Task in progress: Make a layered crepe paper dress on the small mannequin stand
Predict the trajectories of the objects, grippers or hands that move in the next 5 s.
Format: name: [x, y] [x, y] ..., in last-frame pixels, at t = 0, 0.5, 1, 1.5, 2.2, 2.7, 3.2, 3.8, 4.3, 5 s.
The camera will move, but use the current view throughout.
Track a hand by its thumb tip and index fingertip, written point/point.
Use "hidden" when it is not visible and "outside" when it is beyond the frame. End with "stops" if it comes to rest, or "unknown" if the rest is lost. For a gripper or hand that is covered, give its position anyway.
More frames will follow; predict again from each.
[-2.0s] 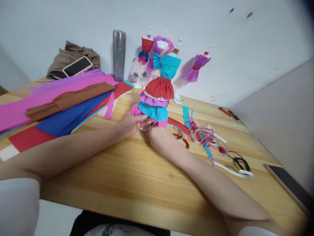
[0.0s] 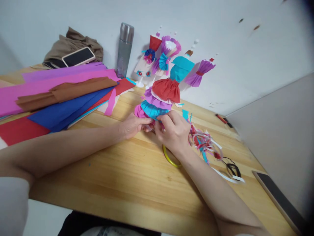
left hand: [158, 122]/[154, 118] [158, 121]/[154, 118] [157, 122]/[153, 119] [156, 121]/[152, 119] [159, 120]/[158, 117] [160, 120]/[154, 118] [160, 122]/[154, 120] [157, 122]/[153, 123] [158, 114]/[154, 116] [158, 113]/[153, 118]
right hand: [159, 118]/[157, 125] [158, 118]/[154, 119] [160, 118]/[155, 118] [153, 120]/[153, 126] [162, 115]/[164, 125] [160, 115]/[163, 124] [161, 118]/[163, 126] [156, 119]/[161, 128] [155, 122]/[159, 128] [187, 97]/[179, 93]

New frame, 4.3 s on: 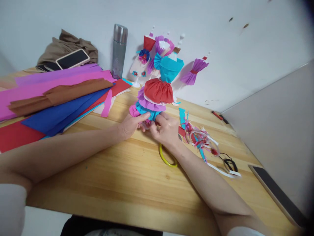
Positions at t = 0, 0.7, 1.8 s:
small mannequin in layered teal, red and pink crepe paper dress: [158, 93] [157, 93] [156, 86]
left hand: [154, 114]/[150, 116] [154, 113]/[150, 118] [148, 105]/[145, 108]
right hand: [152, 122]/[156, 127] [182, 96]/[174, 92] [174, 23]/[172, 42]

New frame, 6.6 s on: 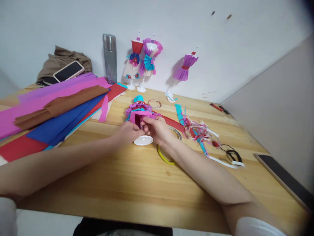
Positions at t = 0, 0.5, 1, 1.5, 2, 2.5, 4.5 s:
small mannequin in layered teal, red and pink crepe paper dress: [140, 111] [142, 114] [141, 113] [141, 114] [141, 114] [143, 113] [143, 117]
left hand: [143, 132]/[134, 140] [138, 113]/[143, 107] [137, 109]/[137, 112] [136, 112]/[138, 114] unknown

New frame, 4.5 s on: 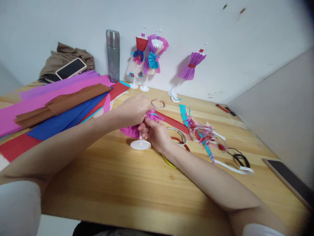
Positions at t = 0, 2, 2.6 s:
left hand: [144, 113]/[141, 118] [142, 112]/[145, 117] [139, 118]/[137, 123]
right hand: [141, 117]/[143, 125] [138, 118]/[139, 133] [135, 125]/[138, 135]

